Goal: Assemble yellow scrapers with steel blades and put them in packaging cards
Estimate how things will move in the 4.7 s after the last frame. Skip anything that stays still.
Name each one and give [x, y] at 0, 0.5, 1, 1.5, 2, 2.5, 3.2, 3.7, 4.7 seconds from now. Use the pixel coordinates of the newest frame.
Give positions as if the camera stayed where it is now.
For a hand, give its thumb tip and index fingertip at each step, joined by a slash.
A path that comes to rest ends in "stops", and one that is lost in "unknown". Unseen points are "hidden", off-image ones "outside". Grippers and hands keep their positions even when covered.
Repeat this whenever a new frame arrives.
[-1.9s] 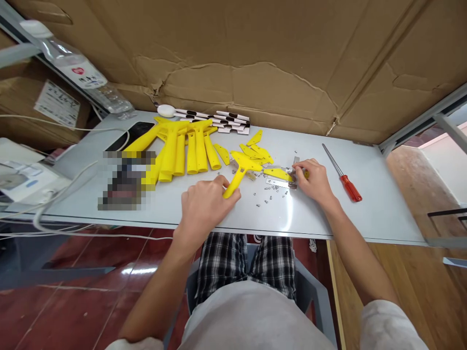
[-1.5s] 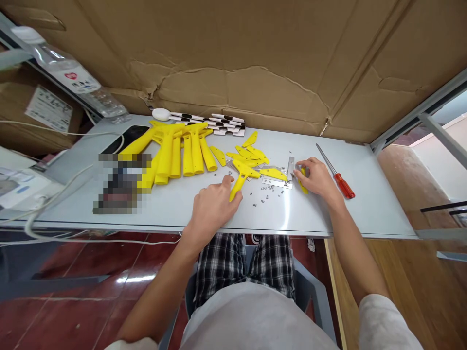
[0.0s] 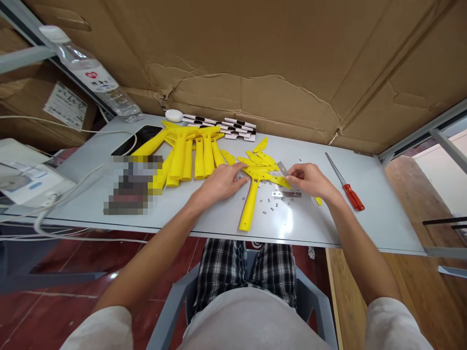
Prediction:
yellow scraper handle: [251, 196] [251, 200] [254, 193] [186, 219] [254, 213] [262, 208] [263, 214] stops
steel blade: [285, 172] [268, 211] [278, 178] [224, 193] [273, 161] [277, 173] [265, 178] [260, 182] [262, 182]
left hand: [248, 178]/[247, 167] [244, 173]/[245, 168] [252, 210]/[249, 195] [186, 238]/[180, 221] [252, 229]/[253, 210] [252, 184]/[252, 174] [251, 189]/[251, 184] [250, 189]/[256, 175] [253, 185]/[256, 185]
right hand: [286, 178]/[287, 181] [267, 214]/[268, 218] [276, 178]/[274, 181] [220, 190]/[222, 194] [266, 160]/[267, 164] [279, 179]/[280, 182] [272, 182]/[272, 179] [269, 186]/[266, 183] [272, 187]/[268, 186]

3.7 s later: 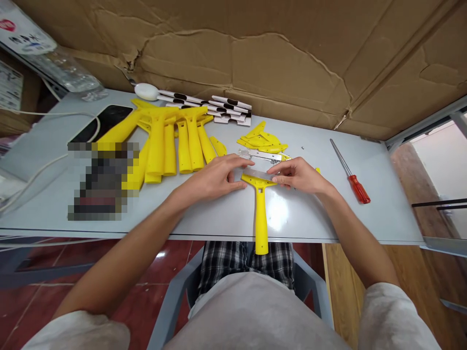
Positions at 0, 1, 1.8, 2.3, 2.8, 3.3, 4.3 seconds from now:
left hand: [247, 182]/[253, 166] [250, 178]/[253, 177] [249, 178]/[252, 177] [246, 177]/[250, 178] stops
right hand: [269, 181]/[265, 175] [272, 181]/[267, 179] [276, 183]/[268, 180] [278, 181]/[270, 179] [278, 180]/[271, 179] [278, 179]/[271, 177] [286, 176]/[279, 168]

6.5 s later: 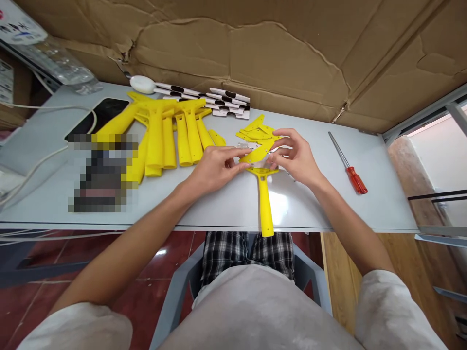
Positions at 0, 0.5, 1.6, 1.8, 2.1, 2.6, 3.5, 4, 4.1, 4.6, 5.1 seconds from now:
yellow cover plate: [258, 153] [262, 163] stops
left hand: [252, 164]/[252, 154] [249, 165]/[251, 158] [247, 166]/[249, 161] [246, 165]/[248, 162] [243, 165]/[248, 162] [244, 167]/[249, 165] [246, 168]/[249, 170] [235, 170]/[236, 173] [229, 176]/[231, 180] [211, 189]/[218, 187] [216, 182]/[217, 180]
right hand: [266, 159]/[269, 138] [277, 166]/[272, 160] [279, 168]/[273, 167] [279, 167]/[273, 168] [281, 167]/[273, 169] [278, 176]/[271, 165] [275, 172]/[267, 170] [284, 170]/[278, 166] [289, 172]/[283, 168] [301, 177]/[297, 173] [297, 179]/[295, 175]

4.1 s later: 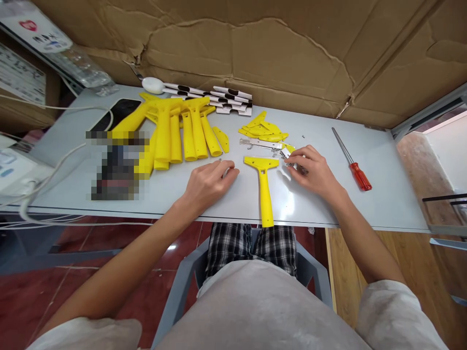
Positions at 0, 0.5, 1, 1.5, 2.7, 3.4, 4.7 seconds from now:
small steel screw: hidden hidden hidden hidden [294, 167] [288, 165] [267, 159]
left hand: [230, 170]/[233, 175] [213, 182]/[220, 181] [218, 176]/[220, 174] [219, 177]/[220, 177] [218, 177]/[220, 177] stops
right hand: [289, 167]/[284, 163] [302, 172]/[298, 169] [298, 175]/[296, 171] [300, 175]/[297, 173] [299, 168]/[294, 169] [294, 168]/[290, 169] [273, 161]/[271, 163]

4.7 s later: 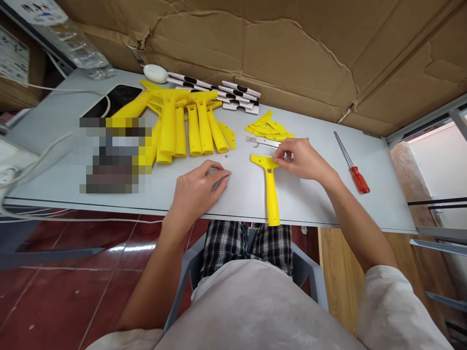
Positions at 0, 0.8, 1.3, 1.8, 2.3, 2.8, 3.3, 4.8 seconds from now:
yellow cover plate: [228, 135] [228, 135] [228, 135] [228, 135] [228, 135] [232, 132] [238, 133] [238, 133]
small steel screw: [274, 158] [259, 158] [263, 158] [272, 157] [276, 158] [277, 157] [277, 157] hidden
left hand: [225, 177]/[229, 174] [224, 177]/[229, 176] [226, 176]/[231, 168] [242, 172]/[241, 162] [247, 169]/[241, 156] [242, 165]/[240, 148] [245, 166]/[255, 153] [280, 183]/[269, 167]
right hand: [280, 161]/[278, 162] [262, 159]/[263, 161] [273, 159]/[264, 160] [282, 158]/[273, 160] [286, 158]/[277, 160] [286, 158]/[279, 159] [285, 157]/[269, 157] [313, 166]/[301, 163]

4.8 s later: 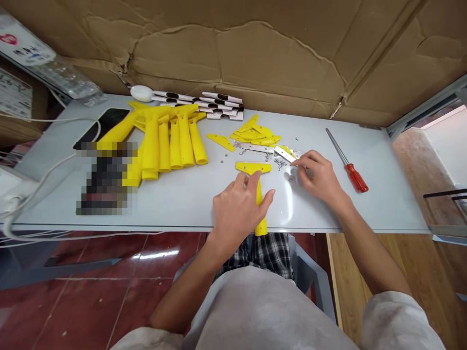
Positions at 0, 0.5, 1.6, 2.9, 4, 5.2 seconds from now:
yellow scraper handle: [258, 194] [253, 192] [258, 181] [257, 178] [239, 187] [233, 192]
steel blade: hidden hidden hidden [266, 166] [254, 155] [243, 155]
yellow cover plate: [253, 167] [258, 167] [266, 170] [265, 170] [251, 160] [242, 164]
left hand: [266, 189]/[256, 172] [255, 190]/[250, 175] [253, 186]/[256, 166] [247, 187]/[253, 165] [248, 192]/[247, 187] [247, 198]/[243, 192]
right hand: [302, 167]/[290, 165] [298, 171]/[290, 171] [299, 171]/[291, 172] [287, 165]/[276, 163] [296, 179]/[287, 180] [256, 169]/[255, 169]

